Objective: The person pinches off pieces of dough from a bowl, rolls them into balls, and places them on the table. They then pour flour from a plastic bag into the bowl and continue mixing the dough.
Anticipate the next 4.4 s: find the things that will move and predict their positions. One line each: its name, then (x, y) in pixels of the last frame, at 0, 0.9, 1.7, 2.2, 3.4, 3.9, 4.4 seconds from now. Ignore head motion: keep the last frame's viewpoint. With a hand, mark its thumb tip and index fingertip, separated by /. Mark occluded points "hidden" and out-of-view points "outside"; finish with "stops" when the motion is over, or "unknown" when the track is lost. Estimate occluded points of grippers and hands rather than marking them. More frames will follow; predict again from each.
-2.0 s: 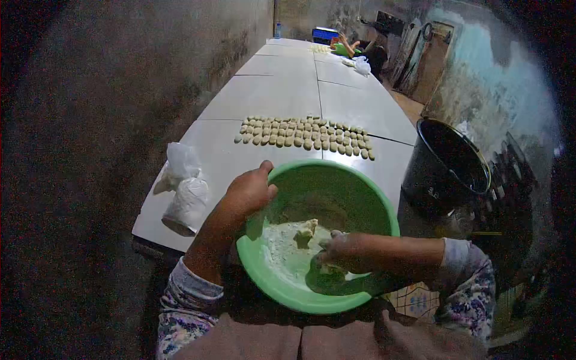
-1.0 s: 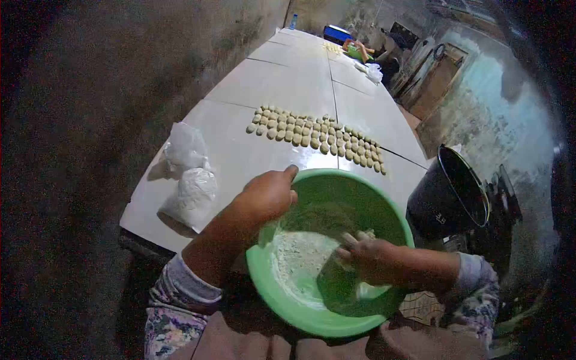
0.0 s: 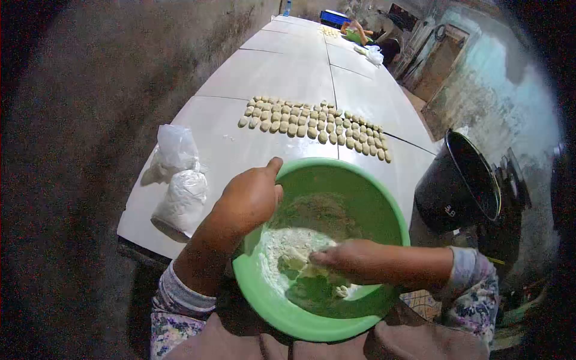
green plastic bowl: (321, 249) (322, 248) (322, 250) (323, 236) (321, 240) (320, 243) (325, 248)
large lump of dough: (310, 263) (358, 265) (334, 243) (308, 235) (301, 229) (307, 232) (331, 256)
right hand: (331, 266)/(312, 255) (360, 287)/(333, 273) (351, 255)/(329, 239) (309, 242)/(298, 223) (290, 219)/(295, 219) (304, 202)/(292, 199) (340, 256)/(337, 255)

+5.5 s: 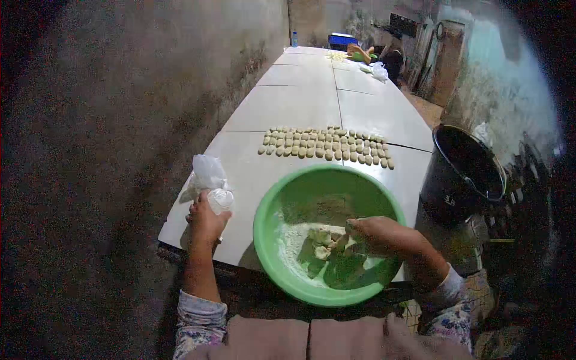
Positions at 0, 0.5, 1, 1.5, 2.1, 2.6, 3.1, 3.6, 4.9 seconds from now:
knotted plastic bag of flour: (215, 208) (230, 189) (335, 230) (316, 243) (305, 246) (308, 246) (308, 248) (303, 250) (309, 254)
left hand: (228, 211)/(207, 190) (243, 192)/(220, 175) (326, 228)/(312, 190) (302, 219)/(307, 208) (299, 223)/(302, 217) (292, 221)/(297, 214) (293, 221)/(304, 218) (285, 224)/(284, 213) (297, 237)/(294, 234)
right hand: (350, 248)/(351, 231) (348, 220)/(350, 207) (334, 226)/(320, 199) (317, 249)/(305, 219) (316, 235)/(310, 218) (317, 222)/(316, 209) (318, 232)/(311, 215) (305, 231)/(299, 222) (315, 235)/(309, 228)

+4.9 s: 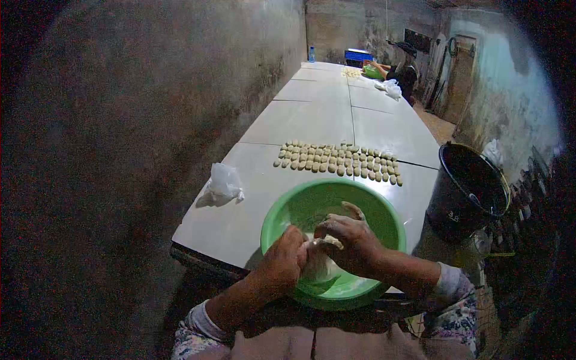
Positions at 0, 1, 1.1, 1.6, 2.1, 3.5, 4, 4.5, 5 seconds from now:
left hand: (306, 243)/(304, 241) (315, 245)/(314, 244) (315, 245)/(315, 243) (314, 249)/(315, 241) (313, 241)/(311, 234) (312, 253)/(317, 245) (316, 256)/(318, 242) (310, 251)/(314, 243) (315, 251)/(319, 243)
right hand: (322, 242)/(317, 235) (335, 250)/(329, 240) (335, 251)/(329, 243) (330, 253)/(323, 241) (334, 253)/(329, 238) (332, 255)/(320, 236) (337, 253)/(326, 236) (332, 259)/(323, 249) (337, 253)/(337, 246)

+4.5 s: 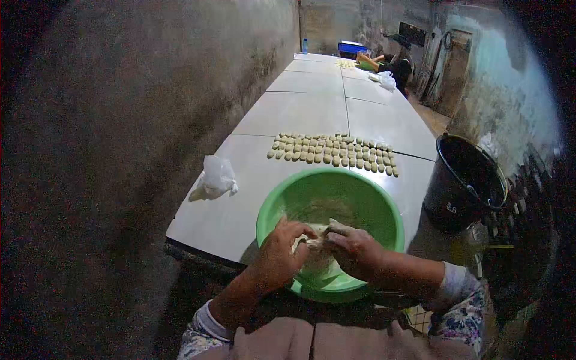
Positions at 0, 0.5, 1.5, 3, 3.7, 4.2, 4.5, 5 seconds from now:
left hand: (308, 244)/(312, 236) (313, 244)/(317, 235) (316, 245)/(313, 240) (319, 251)/(321, 235) (312, 252)/(320, 240) (309, 247)/(315, 243) (314, 247)/(314, 244) (321, 250)/(319, 244)
right hand: (330, 252)/(322, 242) (336, 245)/(336, 238) (325, 261)/(322, 246) (335, 249)/(326, 235) (334, 248)/(328, 238) (340, 253)/(334, 244) (339, 260)/(333, 248) (330, 261)/(330, 249)

